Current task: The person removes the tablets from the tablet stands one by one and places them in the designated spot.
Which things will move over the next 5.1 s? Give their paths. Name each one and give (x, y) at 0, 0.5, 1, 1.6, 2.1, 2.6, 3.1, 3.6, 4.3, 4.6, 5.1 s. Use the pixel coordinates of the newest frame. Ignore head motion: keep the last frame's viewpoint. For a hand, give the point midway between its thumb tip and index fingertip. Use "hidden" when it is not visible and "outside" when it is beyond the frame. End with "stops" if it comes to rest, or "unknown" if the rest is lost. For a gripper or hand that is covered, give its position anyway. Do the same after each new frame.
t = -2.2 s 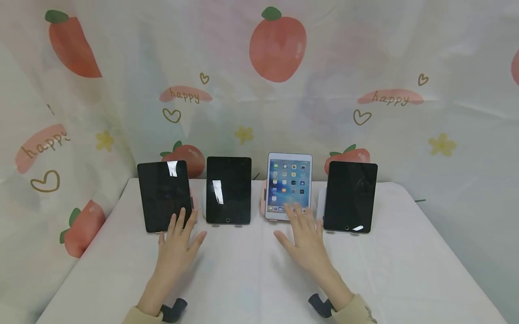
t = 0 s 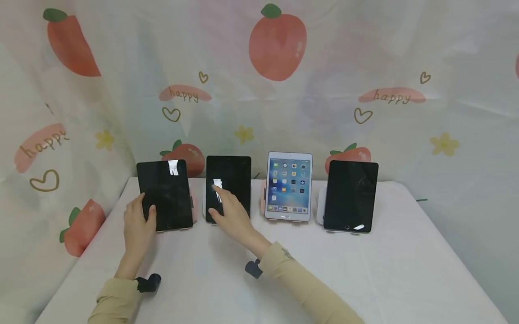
black tablet: (165, 195) (165, 195) (165, 195) (165, 195) (165, 195) (165, 195) (164, 196) (161, 196) (159, 201) (158, 208) (159, 223)
left hand: (158, 200) (151, 190) (146, 182) (147, 175) (149, 173) (149, 174) (149, 176) (144, 176) (138, 180) (137, 186) (138, 198)
right hand: (221, 197) (213, 188) (204, 176) (200, 171) (197, 172) (196, 172) (195, 175) (193, 176) (192, 179) (193, 186) (194, 198)

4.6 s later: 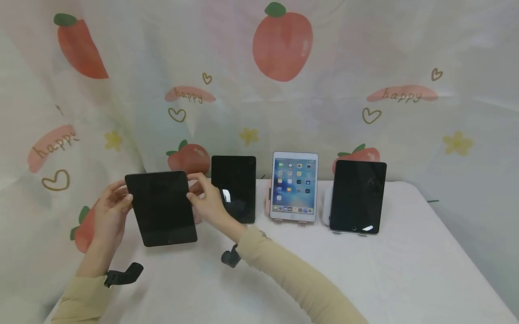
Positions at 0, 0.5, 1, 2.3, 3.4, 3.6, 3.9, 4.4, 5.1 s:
black tablet: (163, 208) (163, 223) (163, 239) (166, 259) (165, 268) stops
left hand: (143, 186) (144, 198) (145, 207) (155, 227) (157, 237) (156, 239) stops
right hand: (197, 186) (198, 198) (200, 211) (204, 230) (203, 238) (204, 240) (205, 242) stops

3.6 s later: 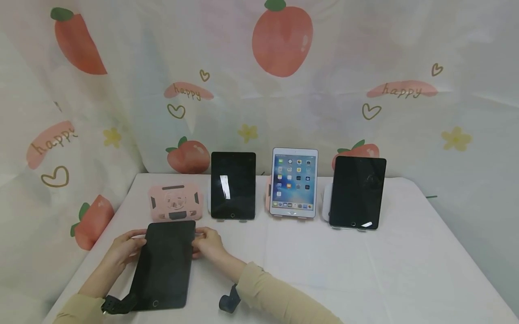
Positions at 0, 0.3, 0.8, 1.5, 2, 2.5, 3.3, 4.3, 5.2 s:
black tablet: (165, 264) (165, 265) (165, 266) (165, 266) (170, 276) stops
left hand: (157, 235) (156, 237) (156, 239) (156, 238) (166, 232) (182, 223) (205, 206) (216, 187) (221, 170)
right hand: (204, 236) (205, 239) (204, 240) (205, 242) (210, 243) (227, 228) (253, 210) (265, 191) (269, 169)

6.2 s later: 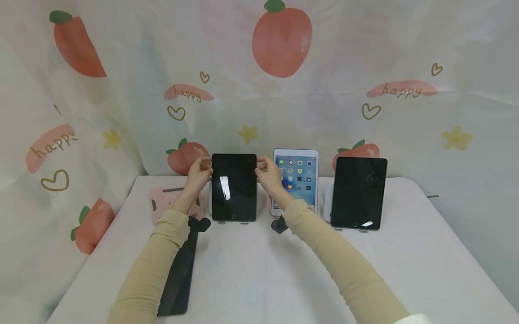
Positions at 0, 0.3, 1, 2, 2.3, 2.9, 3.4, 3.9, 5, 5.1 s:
black tablet: (234, 187) (234, 187) (234, 187) (233, 189) (233, 188) (234, 191) (233, 196) (231, 203) (228, 235) (228, 237)
left hand: (221, 163) (222, 163) (222, 164) (220, 166) (219, 167) (218, 171) (216, 176) (213, 183) (210, 209) (210, 211)
right hand: (265, 164) (265, 164) (265, 164) (265, 165) (266, 166) (267, 168) (267, 174) (267, 180) (265, 205) (265, 208)

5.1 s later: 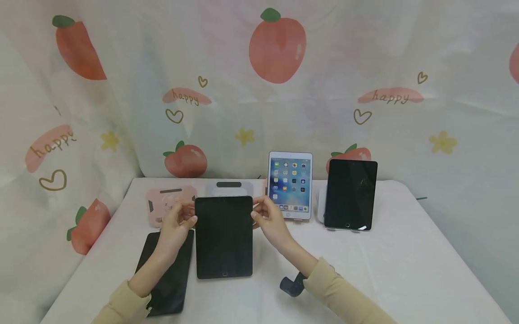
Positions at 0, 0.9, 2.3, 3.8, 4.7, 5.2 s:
black tablet: (224, 237) (225, 257) (224, 263) (224, 265) stops
left hand: (207, 211) (210, 226) (213, 233) (214, 234) (236, 226) (248, 217)
right hand: (261, 208) (260, 224) (259, 233) (258, 237) (274, 231) (289, 225)

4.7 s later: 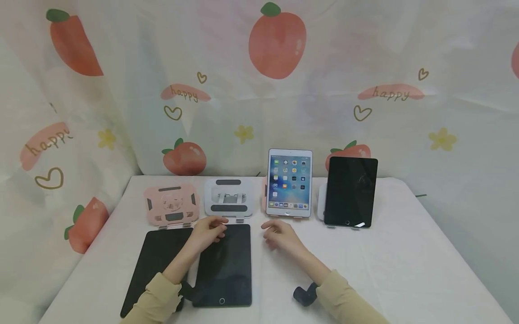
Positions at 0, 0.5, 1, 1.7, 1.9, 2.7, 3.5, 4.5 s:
left hand: (235, 224) (248, 215) (259, 205) (269, 193) (271, 188) (274, 173) (275, 161) (277, 161)
right hand: (274, 229) (289, 223) (303, 215) (313, 199) (316, 193) (319, 169) (321, 161) (322, 160)

